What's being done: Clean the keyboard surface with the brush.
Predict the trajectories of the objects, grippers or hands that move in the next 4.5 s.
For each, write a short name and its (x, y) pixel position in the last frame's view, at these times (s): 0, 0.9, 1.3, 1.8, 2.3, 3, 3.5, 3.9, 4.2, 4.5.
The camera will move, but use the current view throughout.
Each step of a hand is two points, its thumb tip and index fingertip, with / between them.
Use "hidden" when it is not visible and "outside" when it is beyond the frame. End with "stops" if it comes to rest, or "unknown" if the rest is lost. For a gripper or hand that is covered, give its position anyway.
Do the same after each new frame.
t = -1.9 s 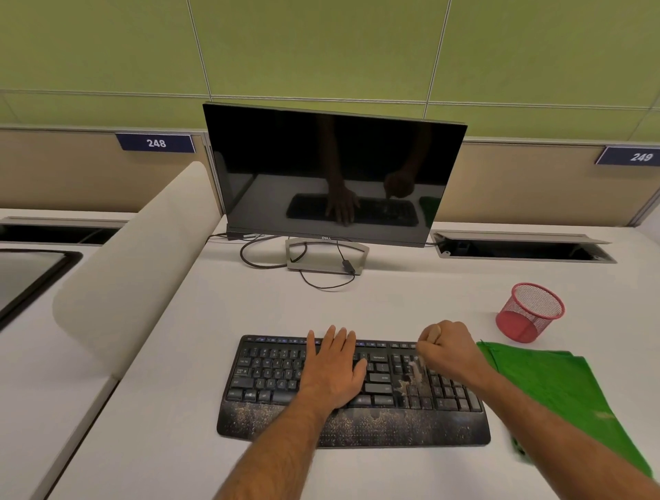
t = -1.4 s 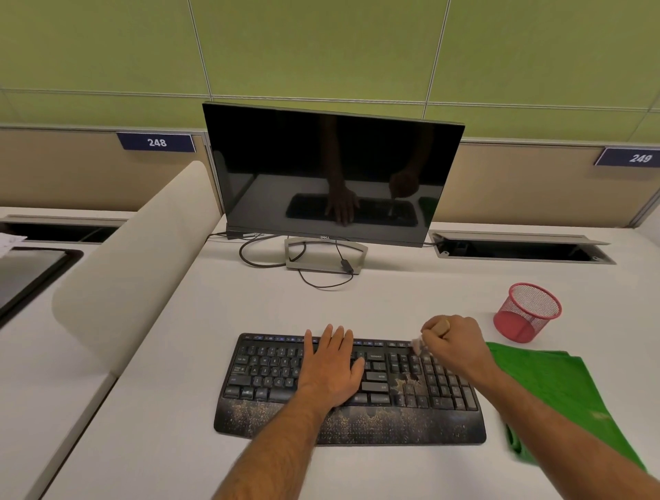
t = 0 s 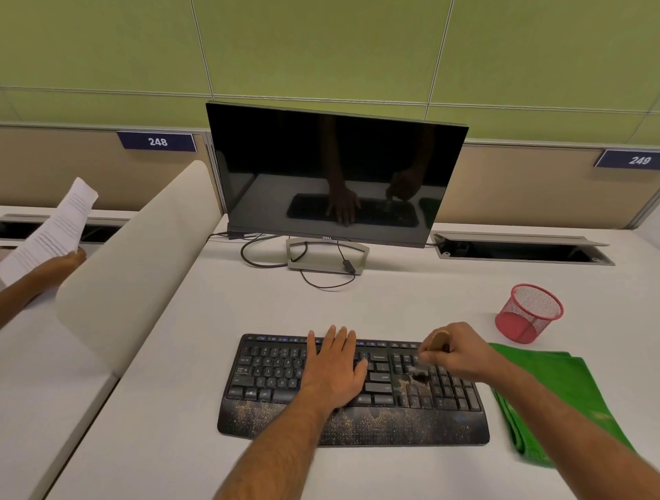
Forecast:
small wooden-handled brush: (429, 356) (413, 351) (414, 339) (408, 338) (422, 349) (417, 359) (431, 363) (433, 348) (426, 348) (430, 353)
right hand: (421, 357)/(421, 363) (404, 346)/(407, 354) (406, 341)/(405, 345) (403, 339)/(402, 343) (417, 351)/(421, 357) (412, 363)/(417, 370) (425, 362)/(431, 373) (430, 345)/(432, 360) (427, 348)/(425, 368) (430, 354)/(426, 369)

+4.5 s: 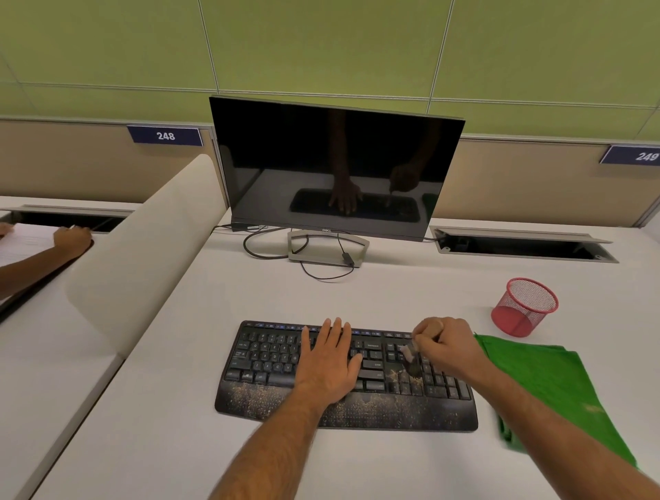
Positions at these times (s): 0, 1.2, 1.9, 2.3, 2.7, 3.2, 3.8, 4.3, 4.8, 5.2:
small wooden-handled brush: (421, 341) (401, 368) (406, 357) (415, 357) (421, 356) (431, 372) (417, 372) (412, 375) (421, 381) (423, 360)
right hand: (421, 342)/(416, 356) (396, 375)/(394, 379) (402, 362)/(397, 362) (411, 361)/(406, 365) (417, 362)/(412, 364) (425, 375)/(427, 383) (409, 381)/(406, 383) (406, 375)/(402, 381) (420, 383)/(425, 390) (428, 358)/(425, 377)

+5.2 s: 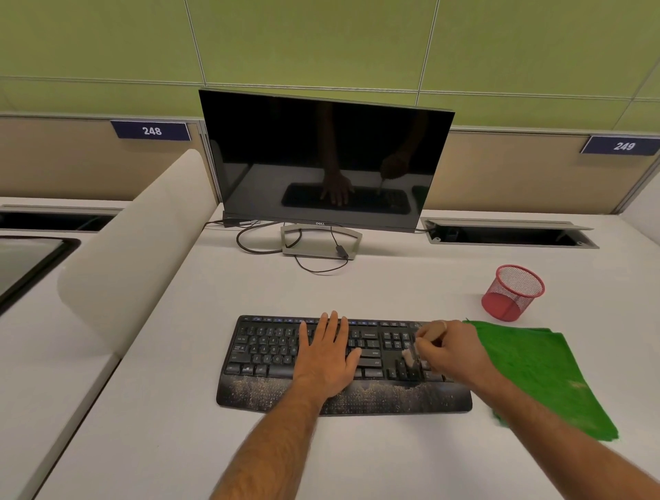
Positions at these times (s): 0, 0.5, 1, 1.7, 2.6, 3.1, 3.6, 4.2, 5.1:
small wooden-handled brush: (420, 345) (421, 348) (411, 345) (406, 347) (421, 347) (374, 368) (391, 362) (430, 345) (436, 308)
left hand: (357, 346)/(343, 315) (357, 346)/(343, 314) (356, 346)/(342, 315) (358, 345)/(343, 314) (357, 346)/(343, 315) (345, 337)/(340, 314) (351, 341)/(340, 315) (369, 340)/(356, 313) (390, 334)/(376, 311)
right hand: (424, 344)/(422, 361) (426, 351)/(426, 370) (417, 348)/(412, 366) (403, 351)/(399, 355) (415, 351)/(418, 361) (368, 374)/(363, 372) (386, 369)/(385, 373) (426, 348)/(437, 365) (432, 312)/(431, 316)

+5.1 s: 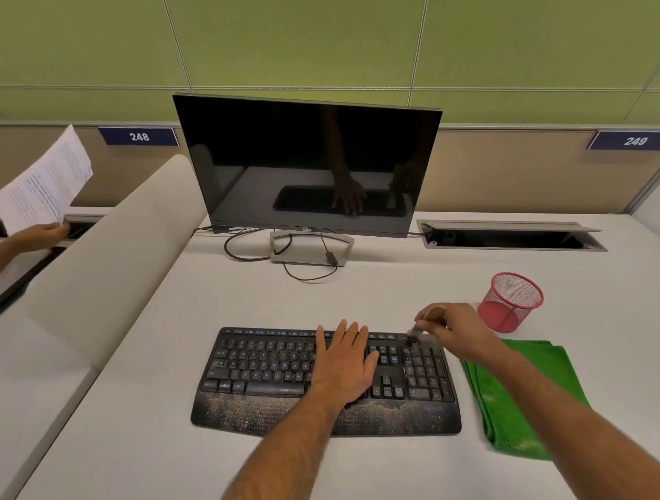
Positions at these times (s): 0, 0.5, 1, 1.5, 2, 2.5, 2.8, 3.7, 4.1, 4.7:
small wooden-handled brush: (424, 322) (420, 327) (432, 322) (444, 329) (444, 323) (455, 335) (457, 343) (465, 355) (471, 365) (455, 343)
right hand: (419, 325)/(418, 330) (415, 331)/(414, 336) (428, 327)/(426, 330) (438, 329)/(437, 334) (439, 327)/(437, 333) (451, 330)/(453, 344) (462, 340)/(462, 359) (468, 357)/(467, 376) (471, 369)/(470, 387) (451, 345)/(446, 356)

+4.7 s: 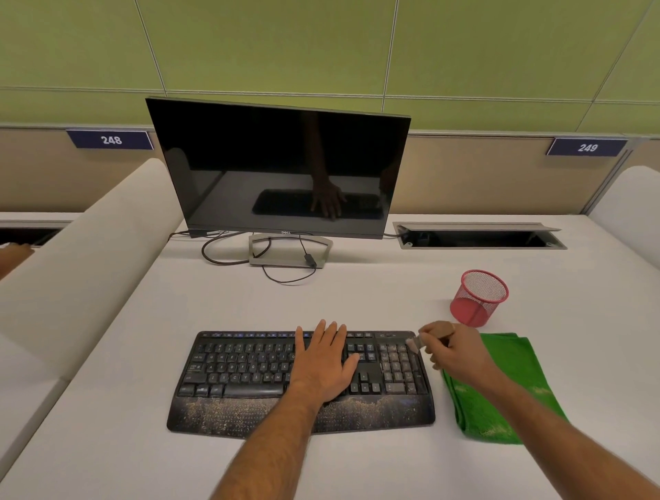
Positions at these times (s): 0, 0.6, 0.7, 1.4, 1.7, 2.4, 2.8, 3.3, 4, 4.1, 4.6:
small wooden-handled brush: (427, 337) (417, 341) (418, 340) (409, 337) (407, 331) (399, 340) (399, 341) (411, 355) (421, 354) (421, 354) (426, 351)
right hand: (423, 339)/(419, 350) (412, 347)/(410, 350) (414, 343)/(412, 347) (403, 339)/(403, 345) (399, 339)/(398, 346) (392, 343)/(390, 347) (393, 349)/(390, 351) (405, 360)/(404, 364) (415, 359)/(418, 364) (416, 355)/(418, 362) (421, 360)/(419, 364)

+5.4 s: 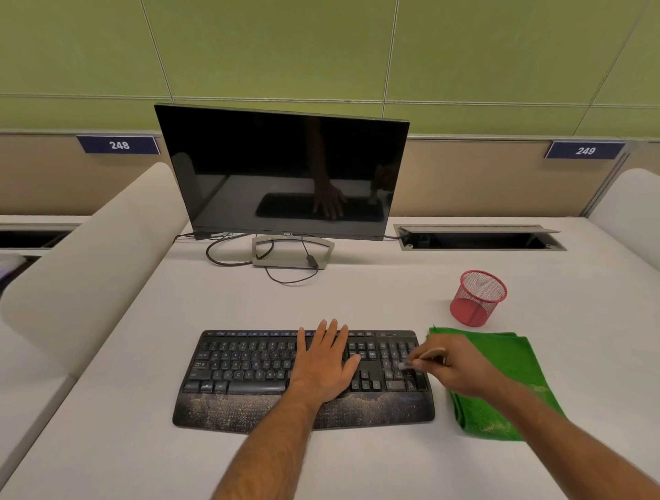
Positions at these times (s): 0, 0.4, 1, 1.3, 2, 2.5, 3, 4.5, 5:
small wooden-handled brush: (420, 359) (414, 363) (405, 355) (405, 361) (401, 368) (391, 337) (424, 326) (397, 353) (406, 346)
right hand: (415, 369)/(415, 371) (407, 369)/(406, 375) (400, 361)/(396, 360) (398, 365)/(398, 373) (397, 371)/(393, 374) (389, 341)/(385, 339) (420, 337)/(427, 340) (395, 359)/(392, 361) (400, 352)/(402, 356)

